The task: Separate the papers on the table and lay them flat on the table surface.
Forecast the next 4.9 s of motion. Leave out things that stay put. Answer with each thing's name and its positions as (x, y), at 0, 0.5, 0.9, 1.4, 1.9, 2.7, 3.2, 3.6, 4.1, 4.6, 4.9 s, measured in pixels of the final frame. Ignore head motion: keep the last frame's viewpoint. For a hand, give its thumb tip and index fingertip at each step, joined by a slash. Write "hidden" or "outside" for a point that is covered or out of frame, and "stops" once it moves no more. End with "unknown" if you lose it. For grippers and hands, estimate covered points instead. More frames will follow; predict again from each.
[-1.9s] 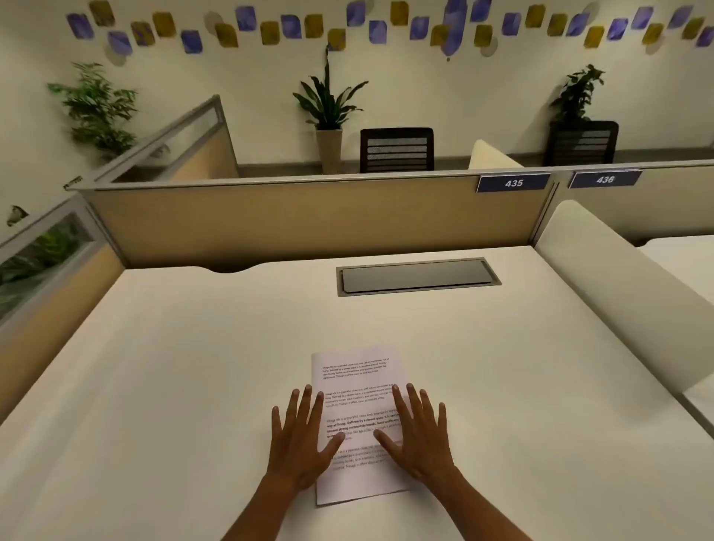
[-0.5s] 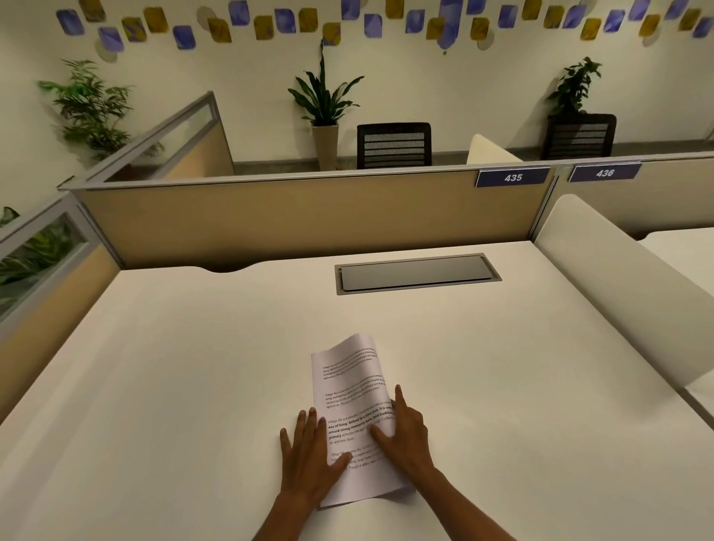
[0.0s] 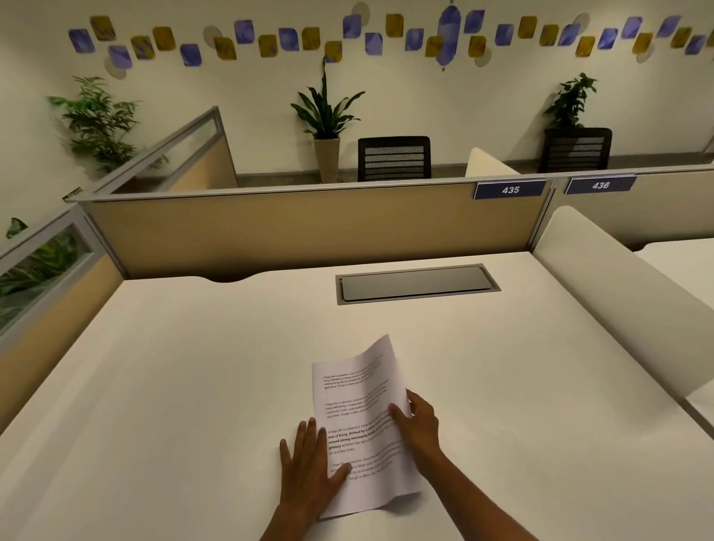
printed white paper sheet: (361, 426) (367, 416) (370, 392) (389, 367) (447, 378) (477, 390) stops
printed white paper sheet: hidden hidden hidden (326, 369) (345, 366) (344, 362) (380, 365) (371, 364) (363, 374) (362, 400) (357, 400)
printed white paper sheet: hidden hidden hidden hidden hidden hidden hidden (312, 362) (276, 365) (236, 371) (239, 375)
left hand: (347, 458)/(318, 421) (332, 423)/(303, 400) (317, 401)/(324, 402) (328, 387)/(335, 385) (308, 377)/(311, 376) (309, 376)/(314, 374) (345, 382)/(347, 381) (326, 378)/(330, 379) (238, 373)/(243, 374) (189, 381)/(194, 381) (189, 384)/(193, 386)
right hand: (388, 403)/(397, 392) (408, 407)/(408, 410) (409, 388)/(410, 396) (433, 363)/(428, 374) (486, 375)/(484, 375) (513, 371)/(522, 363) (427, 357)/(425, 354) (421, 360)/(417, 364) (406, 369)/(403, 381) (401, 391)/(404, 387) (377, 387)/(382, 375)

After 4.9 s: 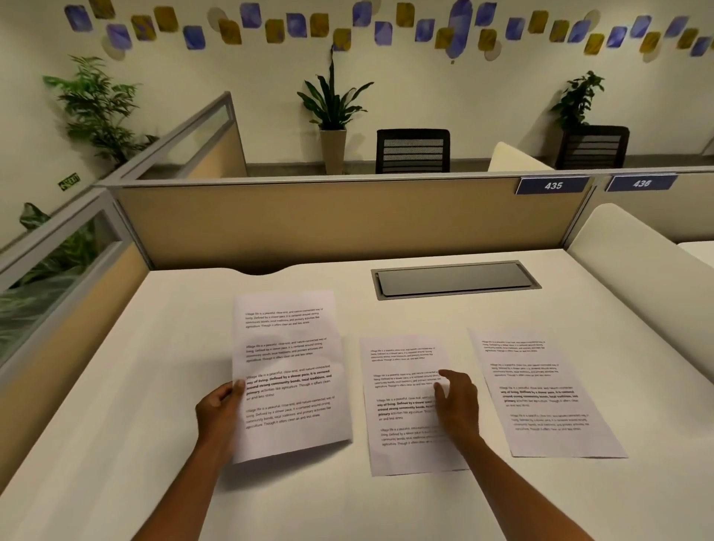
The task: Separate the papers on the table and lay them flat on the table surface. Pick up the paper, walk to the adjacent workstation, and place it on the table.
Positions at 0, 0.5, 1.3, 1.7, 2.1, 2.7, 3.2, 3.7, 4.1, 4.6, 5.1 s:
printed white paper sheet: (290, 374) (275, 385) (270, 407) stops
left hand: (245, 383)/(250, 386) (226, 396)/(232, 397) (179, 421)/(184, 418) (208, 404)/(212, 403) (307, 402)/(278, 360) (441, 391)/(410, 344) (523, 402)/(487, 354) (527, 430)/(505, 386) (525, 435)/(502, 394) (517, 432)/(499, 396) (506, 401)/(488, 374)
right hand: (437, 387)/(440, 375) (320, 390)/(323, 388) (315, 398)/(319, 403) (332, 385)/(347, 365) (351, 385)/(370, 347) (446, 381)/(467, 344) (533, 389)/(561, 356) (563, 419)/(590, 390) (561, 420)/(588, 386) (567, 388)/(576, 392) (585, 420)/(590, 419)

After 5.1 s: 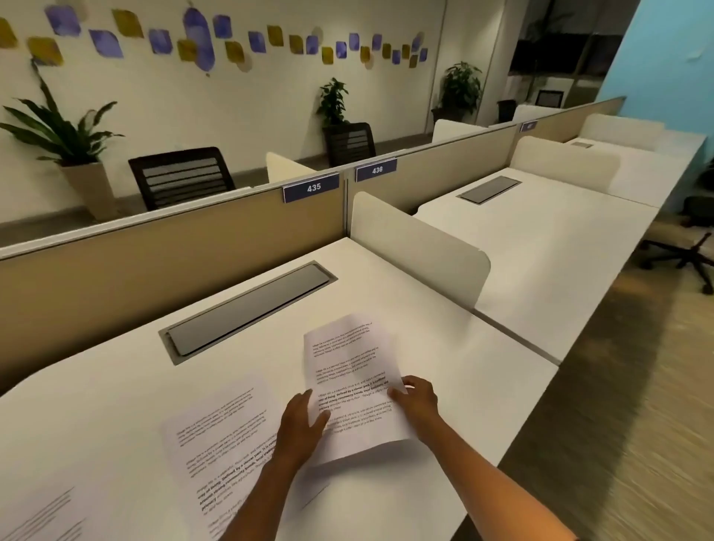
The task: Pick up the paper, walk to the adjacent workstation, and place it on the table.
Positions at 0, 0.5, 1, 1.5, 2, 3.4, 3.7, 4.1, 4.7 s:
printed white paper sheet: (353, 385) (431, 385) (612, 420) outside outside (697, 233) (642, 216) (580, 212) (556, 219)
left hand: (327, 411)/(308, 390) (389, 407)/(392, 408) (571, 428)/(564, 425) outside outside (682, 235)/(674, 237) (634, 221)/(628, 223) (586, 219)/(583, 222) (567, 224)/(557, 225)
right hand: (389, 390)/(394, 386) (468, 415)/(472, 412) (666, 465)/(668, 466) outside outside outside (670, 223)/(669, 223) (604, 215)/(600, 216) (573, 214)/(568, 215)

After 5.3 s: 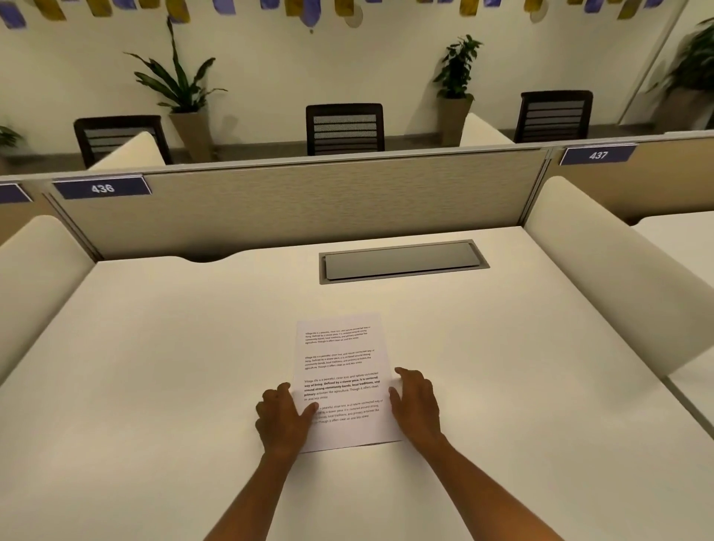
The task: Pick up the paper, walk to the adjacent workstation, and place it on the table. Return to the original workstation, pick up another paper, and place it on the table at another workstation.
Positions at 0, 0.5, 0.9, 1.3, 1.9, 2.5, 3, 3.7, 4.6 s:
left hand: (315, 404)/(288, 389) (323, 418)/(298, 388) (322, 413)/(293, 380) (257, 458)/(223, 426) outside outside outside outside outside
right hand: (395, 387)/(399, 369) (377, 404)/(383, 378) (378, 387)/(389, 354) (305, 413)/(317, 368) outside/(33, 494) outside outside outside outside

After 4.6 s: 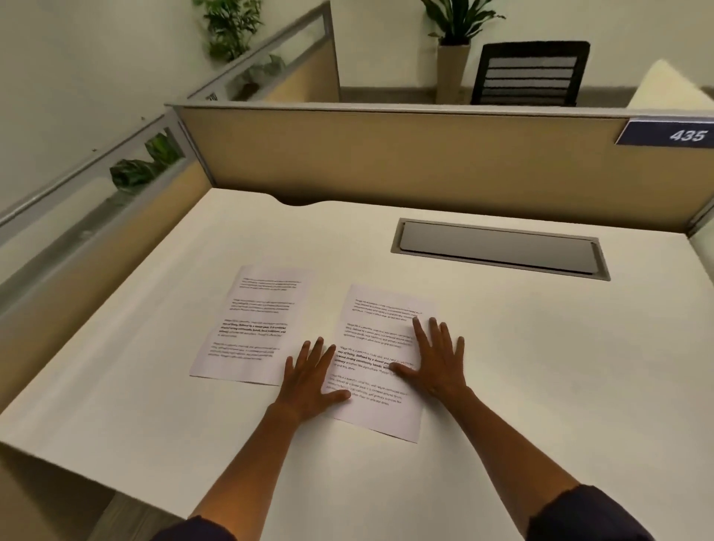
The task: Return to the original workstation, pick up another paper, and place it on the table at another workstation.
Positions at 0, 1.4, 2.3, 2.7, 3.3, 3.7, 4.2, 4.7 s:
printed white paper sheet: (376, 356) (483, 438) hidden hidden hidden hidden hidden hidden
left hand: (350, 390)/(330, 341) (428, 420)/(427, 381) unknown
right hand: (390, 362)/(418, 318) (516, 479)/(525, 472) unknown

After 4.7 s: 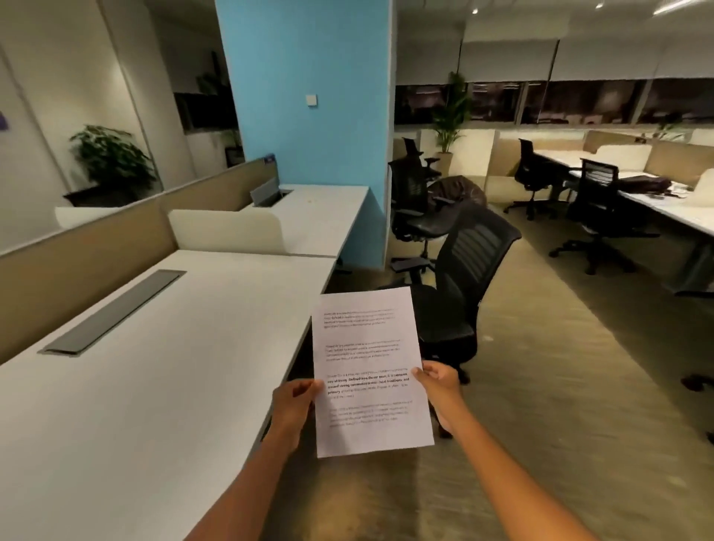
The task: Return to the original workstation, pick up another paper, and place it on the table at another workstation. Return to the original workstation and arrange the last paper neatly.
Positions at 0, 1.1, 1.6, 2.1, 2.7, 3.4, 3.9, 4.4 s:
printed white paper sheet: (369, 370) (196, 332) (171, 343) (177, 338) (177, 338) (177, 338) (177, 338) hidden
left hand: (322, 383)/(326, 388) (166, 361)/(166, 364) (178, 371)/(139, 377) (198, 369)/(163, 375) (195, 373)/(160, 378) (198, 376)/(165, 382) (148, 453)/(88, 497) outside
right hand: (412, 371)/(411, 366) (221, 315)/(220, 313) (200, 340)/(194, 334) (205, 345)/(196, 332) (206, 340)/(195, 328) (209, 342)/(198, 329) (149, 430)/(118, 413) outside

